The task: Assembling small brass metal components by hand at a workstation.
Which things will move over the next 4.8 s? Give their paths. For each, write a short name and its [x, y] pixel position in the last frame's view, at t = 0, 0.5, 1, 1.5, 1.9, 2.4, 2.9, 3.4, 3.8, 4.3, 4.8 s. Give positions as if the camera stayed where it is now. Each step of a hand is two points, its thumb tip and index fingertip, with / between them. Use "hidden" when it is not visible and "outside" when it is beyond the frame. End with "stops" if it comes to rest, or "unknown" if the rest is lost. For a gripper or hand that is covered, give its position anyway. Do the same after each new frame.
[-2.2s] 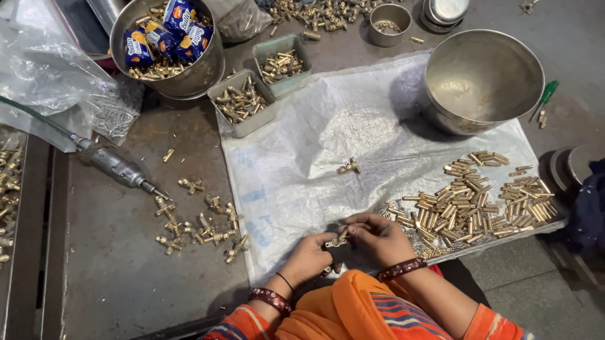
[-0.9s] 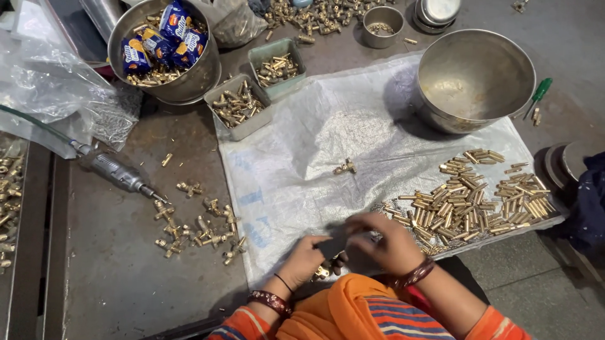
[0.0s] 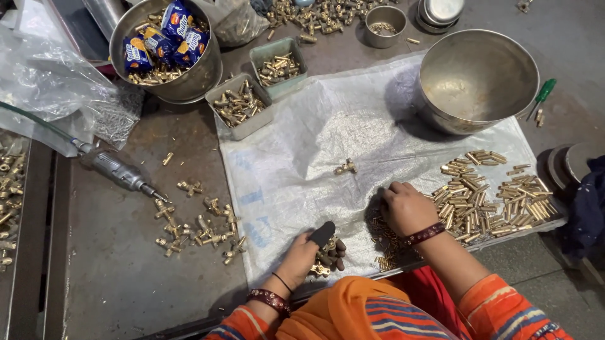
left hand: [327, 233]/[338, 247] [331, 234]/[338, 247] [330, 232]/[340, 248] [336, 237]/[342, 255] [337, 237]/[343, 255] [331, 231]/[341, 252] [328, 229]/[337, 249] [329, 231]/[339, 250] [328, 230]/[338, 249] [324, 230]/[334, 236] [321, 226]/[332, 229]
right hand: [386, 207]/[382, 194] [363, 223]/[366, 211] [357, 226]/[360, 215] [367, 215]/[371, 207] [385, 209]/[389, 199] [377, 222]/[378, 215] [383, 228]/[374, 215] [370, 228]/[376, 216] [370, 222]/[375, 209] [347, 248]/[341, 238] [339, 249]/[339, 239]

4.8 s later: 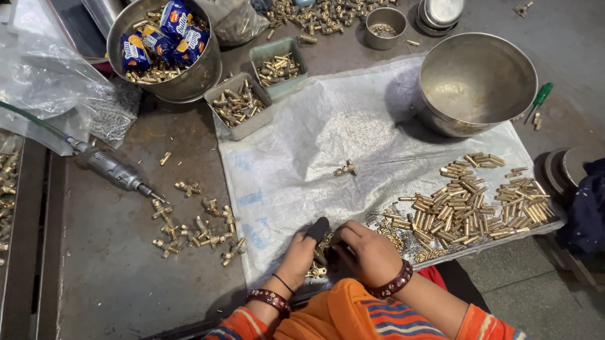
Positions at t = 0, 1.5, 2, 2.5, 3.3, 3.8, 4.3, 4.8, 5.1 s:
tiny metal spring: hidden hidden hidden hidden hidden [362, 218] [362, 223] [365, 226] [340, 243]
left hand: [319, 229]/[330, 231] [320, 239]/[331, 240] [321, 238]/[330, 242] [320, 238]/[331, 240] [321, 238]/[331, 239] [326, 230]/[336, 249] [327, 229]/[336, 248] [326, 232]/[335, 250] [321, 231]/[334, 244]
right hand: [337, 252]/[338, 241] [334, 253]/[338, 243] [332, 255]/[338, 248] [333, 255]/[338, 247] [337, 259]/[340, 247] [369, 223]/[367, 221] [374, 225]/[371, 222] [372, 230]/[374, 229] [349, 246]/[344, 235]

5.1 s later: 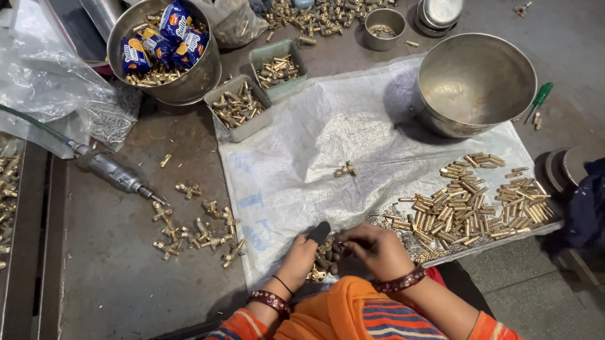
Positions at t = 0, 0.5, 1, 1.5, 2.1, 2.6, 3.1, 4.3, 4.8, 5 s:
cross-shaped brass valve fitting: [346, 170] [346, 170] [346, 170] [349, 171] [355, 191] [302, 233] [317, 218] [335, 246] [345, 251] [345, 259]
left hand: [322, 231]/[335, 244] [317, 240]/[331, 240] [321, 240]/[331, 242] [329, 237]/[342, 247] [261, 224]/[249, 202] [312, 244]/[314, 218] [323, 233]/[339, 213] [342, 258]/[354, 244] [342, 267]/[351, 248] [346, 270]/[351, 261]
right hand: [350, 246]/[345, 236] [335, 250]/[336, 241] [336, 254]/[338, 245] [346, 183]/[343, 162] [354, 201]/[343, 187] [382, 243]/[383, 216] [396, 243]/[385, 229] [415, 198]/[413, 185] [367, 232]/[361, 220] [361, 243]/[355, 232]

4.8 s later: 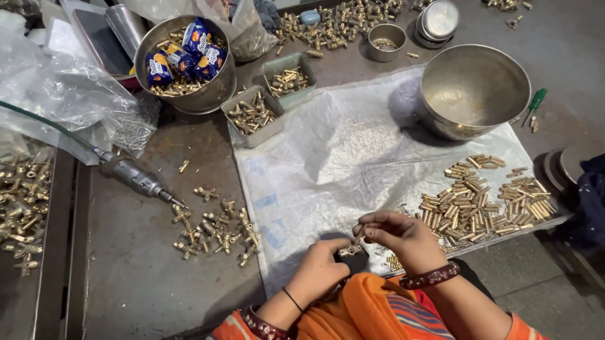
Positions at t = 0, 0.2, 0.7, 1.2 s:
cross-shaped brass valve fitting: [350, 250] [350, 257] [341, 256] [334, 246]
left hand: [347, 267]/[355, 249] [350, 270]/[355, 261] [343, 241]/[354, 257] [333, 230]/[345, 250]
right hand: [370, 233]/[363, 222] [364, 243]/[358, 233] [385, 220]/[383, 204] [373, 229]/[375, 219]

